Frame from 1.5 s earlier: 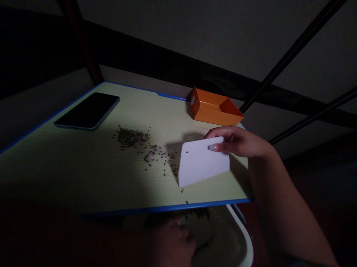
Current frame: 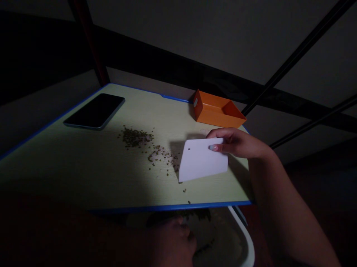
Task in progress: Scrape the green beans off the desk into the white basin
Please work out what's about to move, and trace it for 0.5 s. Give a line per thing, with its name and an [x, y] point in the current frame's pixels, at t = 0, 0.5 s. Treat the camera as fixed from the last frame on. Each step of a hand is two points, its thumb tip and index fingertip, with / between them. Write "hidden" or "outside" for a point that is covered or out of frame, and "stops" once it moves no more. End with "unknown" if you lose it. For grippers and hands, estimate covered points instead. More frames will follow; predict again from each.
white plastic scraper: [203, 159] [201, 166]
right hand: [210, 149]/[209, 148] [209, 156]/[210, 156]

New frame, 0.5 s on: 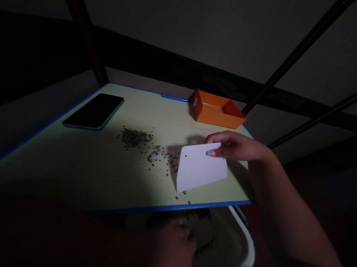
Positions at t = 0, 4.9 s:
white plastic scraper: [201, 166] [211, 145]
right hand: [209, 156]/[210, 156] [224, 139]/[223, 145]

